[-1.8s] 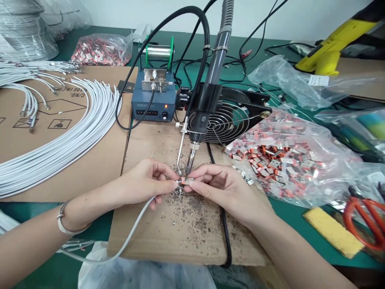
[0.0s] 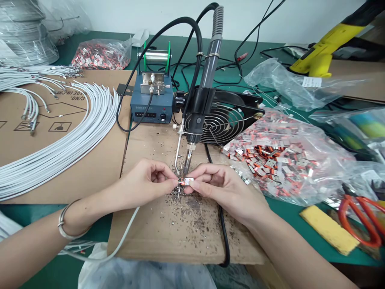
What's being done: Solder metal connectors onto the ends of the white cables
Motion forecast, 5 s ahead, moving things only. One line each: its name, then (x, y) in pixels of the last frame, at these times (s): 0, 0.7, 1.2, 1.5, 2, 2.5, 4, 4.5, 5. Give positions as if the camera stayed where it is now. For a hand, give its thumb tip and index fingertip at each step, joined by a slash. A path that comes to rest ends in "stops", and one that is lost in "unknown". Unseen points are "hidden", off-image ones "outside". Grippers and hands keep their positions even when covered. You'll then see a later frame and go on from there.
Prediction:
white cable: (123, 238) (125, 236) (124, 239) (124, 240) (124, 239) (125, 238) (68, 154) hidden hidden
left hand: (180, 183)/(177, 187) (182, 182)/(176, 187) (178, 185)/(175, 188) (179, 184)/(177, 189) (180, 186)/(178, 189) (178, 186)/(176, 190) outside/(10, 65) (154, 64)/(145, 71) (155, 69)/(149, 70)

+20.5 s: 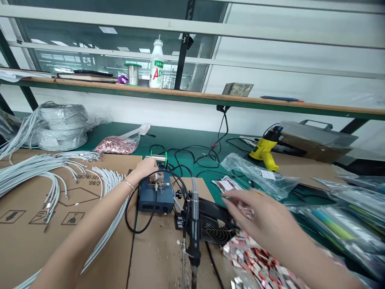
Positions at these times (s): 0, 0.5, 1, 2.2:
left hand: (161, 168)/(155, 170) (159, 168)/(155, 169) (160, 166)/(155, 167) (159, 161)/(154, 161)
right hand: (224, 206)/(224, 203) (160, 197)/(159, 179) unknown

